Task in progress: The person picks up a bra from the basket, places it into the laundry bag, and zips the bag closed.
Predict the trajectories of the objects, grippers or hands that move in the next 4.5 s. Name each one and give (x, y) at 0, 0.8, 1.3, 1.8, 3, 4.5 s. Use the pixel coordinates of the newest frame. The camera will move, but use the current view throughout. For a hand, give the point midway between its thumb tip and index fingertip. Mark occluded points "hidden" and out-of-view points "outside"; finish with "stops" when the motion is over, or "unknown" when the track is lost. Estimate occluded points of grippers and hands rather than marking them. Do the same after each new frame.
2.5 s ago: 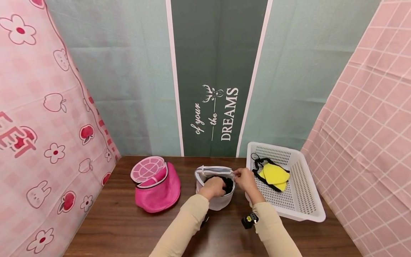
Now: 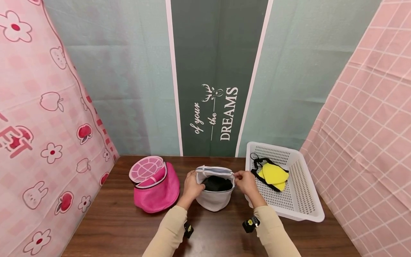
right hand: (240, 179) (236, 168) (234, 167) (234, 169) (238, 164) (239, 162)

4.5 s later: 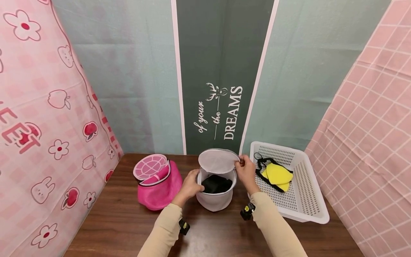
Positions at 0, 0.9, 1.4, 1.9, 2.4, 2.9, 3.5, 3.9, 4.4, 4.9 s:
left hand: (204, 181) (207, 179) (206, 177) (204, 177) (203, 178) (204, 179) (203, 179) (202, 180) (202, 178) (208, 170)
right hand: (243, 162) (244, 166) (243, 170) (244, 176) (244, 175) (241, 169) (239, 172) stops

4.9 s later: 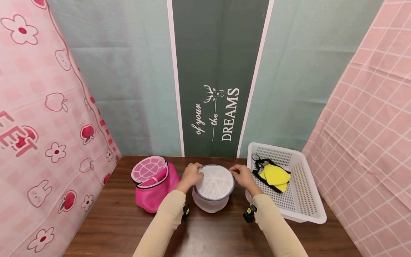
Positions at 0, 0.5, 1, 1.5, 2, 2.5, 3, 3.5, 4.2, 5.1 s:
left hand: (206, 171) (214, 168) (224, 167) (224, 171) (220, 169) (211, 166) (200, 169) (200, 170) (217, 165) (224, 172)

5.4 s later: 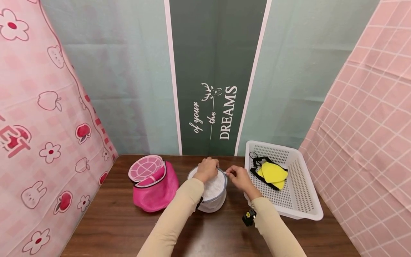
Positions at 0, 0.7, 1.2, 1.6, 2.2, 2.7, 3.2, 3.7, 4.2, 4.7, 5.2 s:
left hand: (221, 170) (215, 167) (207, 168) (202, 170) (203, 171) (216, 167) (227, 169) (225, 171) (221, 169) (213, 167) (211, 167)
right hand: (232, 175) (235, 173) (238, 174) (239, 175) (239, 174) (237, 174) (236, 174) (235, 175) (237, 174) (240, 174) (241, 174)

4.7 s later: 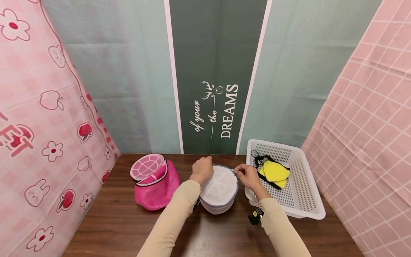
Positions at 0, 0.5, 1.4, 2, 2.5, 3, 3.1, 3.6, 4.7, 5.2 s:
left hand: (214, 166) (212, 165) (212, 168) (208, 176) (201, 176) (195, 176) (194, 176) (182, 174) (151, 178) (139, 184)
right hand: (241, 173) (242, 173) (241, 177) (249, 181) (257, 178) (265, 177) (266, 176) (273, 172) (286, 174) (290, 175)

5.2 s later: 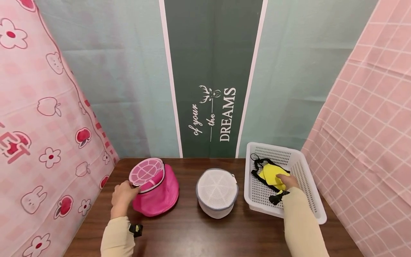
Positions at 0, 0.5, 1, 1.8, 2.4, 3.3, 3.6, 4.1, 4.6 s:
yellow bra with black straps: (273, 176) (273, 175) (272, 174) (271, 173) (272, 174) (273, 174) (273, 176) (266, 181) (264, 183)
left hand: (137, 189) (141, 193) (141, 198) (144, 186) stops
right hand: (290, 178) (289, 182) (284, 181) (283, 185) (284, 182) (285, 182) (285, 185) (287, 190) (280, 182)

